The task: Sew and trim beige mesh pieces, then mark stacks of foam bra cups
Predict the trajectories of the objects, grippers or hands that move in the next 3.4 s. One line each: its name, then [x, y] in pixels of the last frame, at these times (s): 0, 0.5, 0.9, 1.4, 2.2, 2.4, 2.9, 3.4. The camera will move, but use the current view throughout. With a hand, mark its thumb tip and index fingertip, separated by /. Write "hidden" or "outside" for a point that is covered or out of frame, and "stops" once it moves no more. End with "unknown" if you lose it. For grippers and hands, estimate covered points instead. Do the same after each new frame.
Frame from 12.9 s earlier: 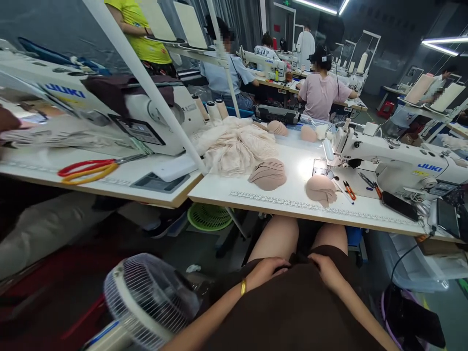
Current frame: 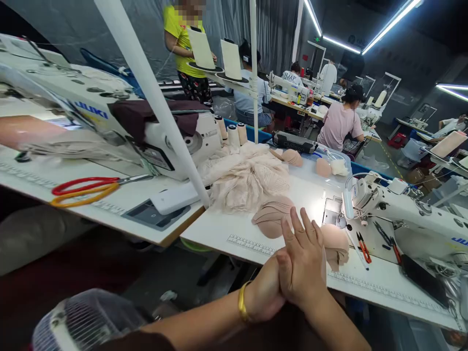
single beige foam cup piece: hidden [325, 310] [337, 311] [360, 326] [362, 310] [341, 309] [326, 284] [325, 276]
left hand: [303, 245]/[316, 247] [317, 268]/[332, 276] [342, 287]/[349, 289] [377, 327]/[362, 303] [339, 287]/[337, 286] [351, 308]/[342, 292] [335, 282]/[326, 271] [333, 270]/[325, 264]
right hand: [284, 255]/[286, 216] [363, 247]/[358, 225] [350, 262]/[341, 242] [366, 325]/[360, 319] [361, 330]/[359, 333] [349, 333]/[350, 327] [351, 307]/[352, 287] [346, 296]/[347, 278]

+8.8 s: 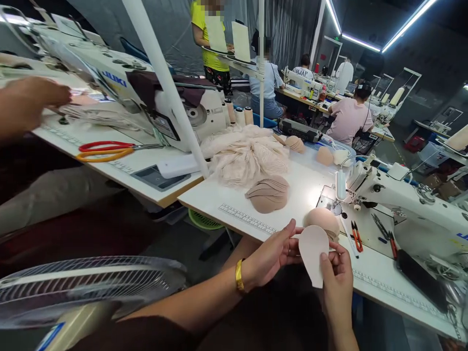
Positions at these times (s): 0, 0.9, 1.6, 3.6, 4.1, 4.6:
single beige foam cup piece: [314, 253] [318, 271] [319, 267] [307, 307] [304, 232] [313, 235]
left hand: [300, 222]/[311, 233] [330, 238]/[314, 255] [330, 241]/[323, 260] [330, 272]/[333, 277] [301, 236]/[311, 221] [313, 228]/[316, 220]
right hand: [325, 252]/[327, 245] [329, 240]/[323, 253] [330, 249]/[324, 250] unknown

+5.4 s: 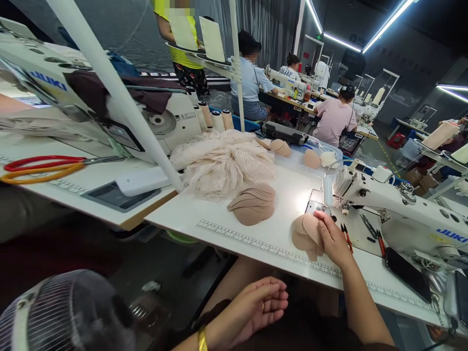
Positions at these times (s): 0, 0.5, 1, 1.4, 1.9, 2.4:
stack of beige foam cups: [305, 238] [300, 239] [300, 240] [278, 255] [271, 297] [286, 343]
white marking pen: [339, 239] [339, 239] [339, 239] [339, 239] [332, 258] [324, 284]
left hand: [285, 284]/[282, 289] [296, 262]/[296, 255] [261, 187]/[259, 181] [267, 272]/[278, 272] [272, 275]/[280, 269] [286, 303]/[302, 300]
right hand: [321, 222]/[315, 213] [315, 231]/[320, 218] [314, 231]/[314, 215] [287, 262]/[291, 236] [336, 233]/[334, 225] [323, 282]/[313, 275]

